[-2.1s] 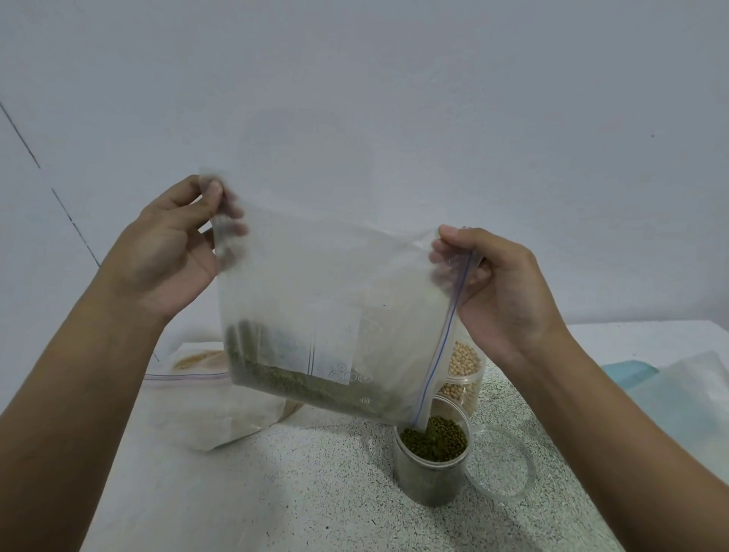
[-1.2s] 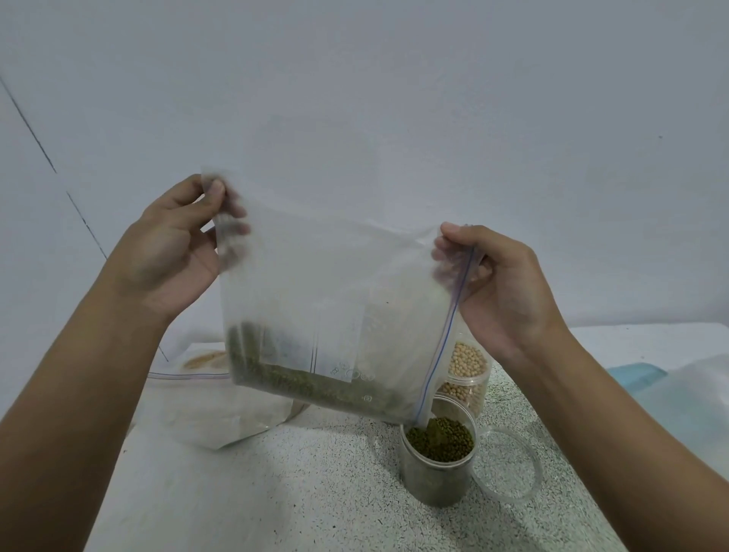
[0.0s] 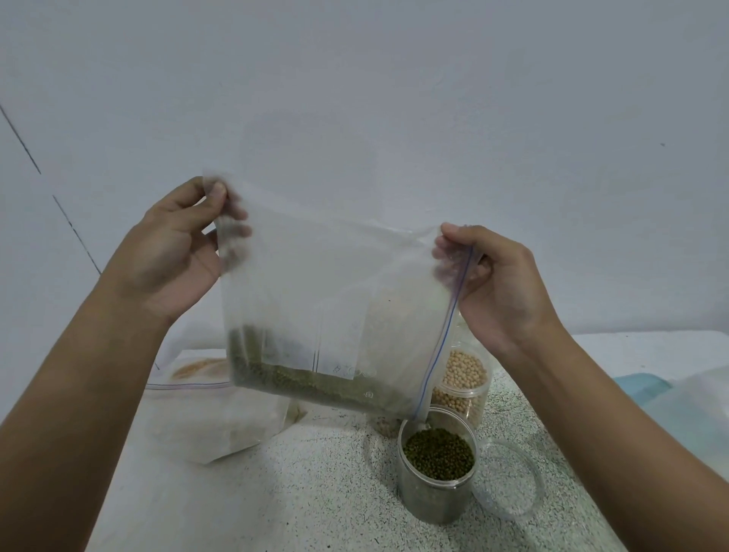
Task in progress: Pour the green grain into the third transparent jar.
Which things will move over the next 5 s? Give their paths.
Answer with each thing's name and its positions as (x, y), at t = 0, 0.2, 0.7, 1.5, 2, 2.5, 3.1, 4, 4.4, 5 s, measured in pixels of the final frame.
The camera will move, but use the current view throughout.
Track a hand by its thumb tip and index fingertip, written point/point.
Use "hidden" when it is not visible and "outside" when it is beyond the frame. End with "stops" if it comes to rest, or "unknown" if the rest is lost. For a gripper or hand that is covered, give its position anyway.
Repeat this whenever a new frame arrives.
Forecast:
zip bag of green grain: (337, 310) (336, 311) (332, 314) (322, 319) (328, 316) (331, 318) (336, 314) (324, 317) (308, 313) (304, 310)
left hand: (229, 188)/(236, 197) (227, 189)/(232, 199) (225, 188)/(229, 199) (210, 183)/(211, 191) (217, 184)/(219, 190) (225, 189)/(228, 196) (229, 190)/(231, 198) (209, 182)/(211, 188) (190, 170)/(189, 176) (190, 169)/(190, 176)
right hand: (445, 233)/(445, 236) (445, 232)/(446, 235) (446, 235)/(448, 237) (439, 240)/(438, 243) (440, 242)/(441, 244) (441, 246)/(443, 249) (444, 235)/(446, 237) (444, 237)/(443, 238) (428, 234)/(428, 237) (418, 233)/(420, 237)

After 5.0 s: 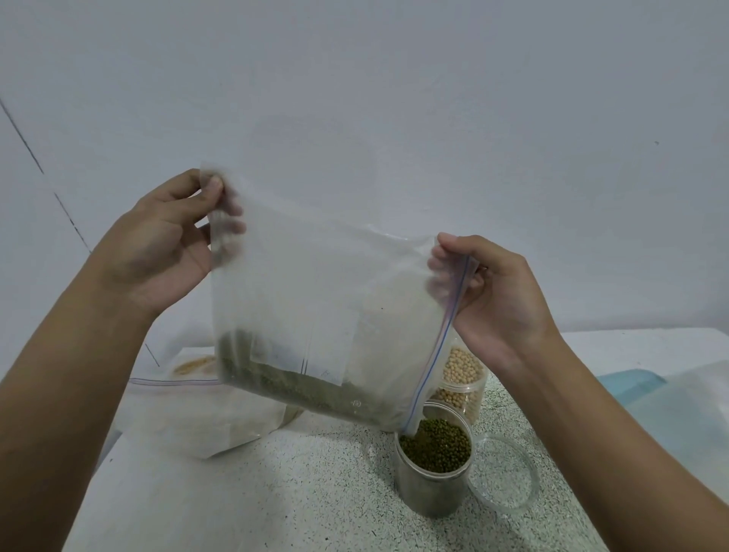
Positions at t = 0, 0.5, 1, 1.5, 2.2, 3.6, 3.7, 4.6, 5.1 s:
zip bag of green grain: (330, 313) (332, 311) (343, 311) (362, 315) (343, 321) (341, 319) (342, 318) (364, 326) (344, 322)
left hand: (224, 180)/(226, 187) (229, 184)/(229, 191) (240, 185)/(244, 193) (257, 186)/(259, 193) (235, 184)/(239, 189) (237, 184)/(240, 193) (237, 185)/(243, 192) (257, 197)/(263, 205) (238, 183)/(241, 191)
right hand: (438, 241)/(441, 245) (438, 239)/(437, 243) (449, 233)/(453, 236) (475, 237)/(475, 241) (454, 250)/(459, 254) (450, 246)/(452, 248) (451, 243)/(452, 246) (475, 254)/(476, 257) (457, 251)/(461, 254)

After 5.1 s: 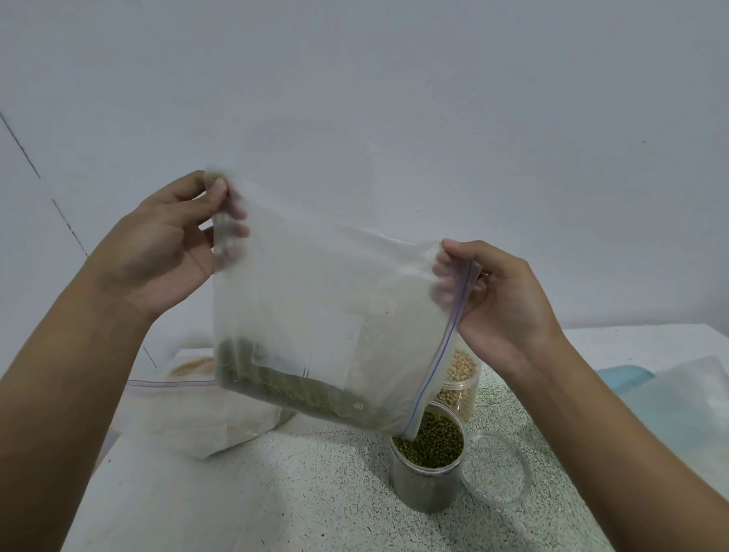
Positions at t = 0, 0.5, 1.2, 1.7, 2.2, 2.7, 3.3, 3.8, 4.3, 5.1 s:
zip bag of green grain: (333, 319) (333, 317) (315, 344) (309, 374) (298, 373) (283, 382) (278, 385) (249, 412) (247, 438) (255, 446)
left hand: (226, 183)/(229, 191) (227, 181)/(233, 188) (198, 258)/(205, 269) (186, 321)/(207, 314) (305, 298)/(294, 308) (296, 278)/(300, 303) (253, 282)/(263, 310) (149, 335)/(170, 347) (168, 389)/(193, 391) (197, 386)/(204, 393)
right hand: (442, 248)/(446, 251) (442, 247)/(446, 249) (381, 244)/(382, 249) (311, 255)/(315, 269) (300, 255)/(303, 280) (335, 286)/(338, 297) (402, 400)/(420, 413) (382, 354)/(388, 363) (335, 360)/(339, 369) (337, 375)/(348, 372)

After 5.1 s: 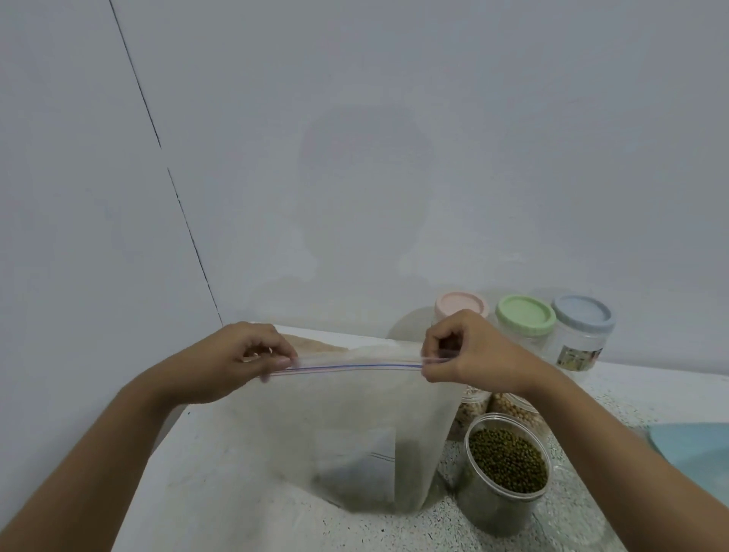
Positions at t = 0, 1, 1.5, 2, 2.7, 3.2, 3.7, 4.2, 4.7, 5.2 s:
zip bag of green grain: (351, 430) (356, 435) (345, 423) (275, 387) (258, 460) (265, 465) (270, 460) stops
left hand: (289, 360)/(296, 368) (360, 376)/(354, 380) (278, 357)/(272, 369) (197, 320)/(202, 337) (207, 414)/(203, 419) (222, 422)/(216, 432) (301, 384)/(305, 398) (467, 395)/(470, 394) (540, 437)/(532, 417) (530, 466)/(498, 413)
right hand: (424, 374)/(437, 373) (373, 377)/(394, 388) (400, 363)/(405, 372) (369, 351)/(364, 352) (342, 421)/(337, 426) (343, 430)/(338, 433) (369, 385)/(367, 386) (496, 375)/(497, 376) (561, 463)/(545, 442) (544, 505)/(535, 447)

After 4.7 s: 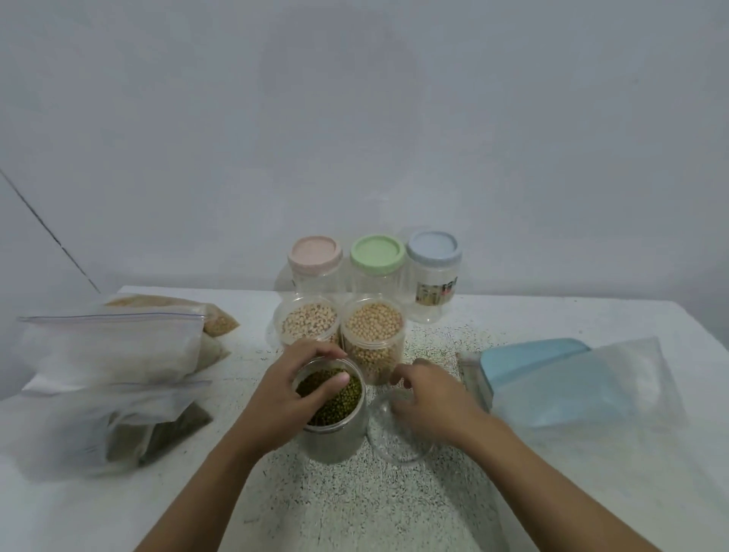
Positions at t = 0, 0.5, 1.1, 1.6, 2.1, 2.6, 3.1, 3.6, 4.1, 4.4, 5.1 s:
clear round jar lid: (400, 428) (396, 429) (349, 369) (317, 387) (316, 394) stops
left hand: (346, 374)/(346, 356) (335, 403)/(322, 355) (344, 440)/(328, 365) (344, 432)/(329, 376) (341, 443)/(336, 387) (339, 436)/(338, 374) (339, 444)/(332, 392) (342, 435)/(331, 375) stops
right hand: (387, 395)/(381, 377) (380, 433)/(385, 381) (333, 368)/(342, 365) (287, 417)/(285, 363) (297, 442)/(275, 384) (271, 389)/(314, 345) (313, 437)/(275, 388) (275, 388)/(332, 344) (285, 420)/(298, 354) (273, 386)/(331, 346) (278, 403)/(324, 358)

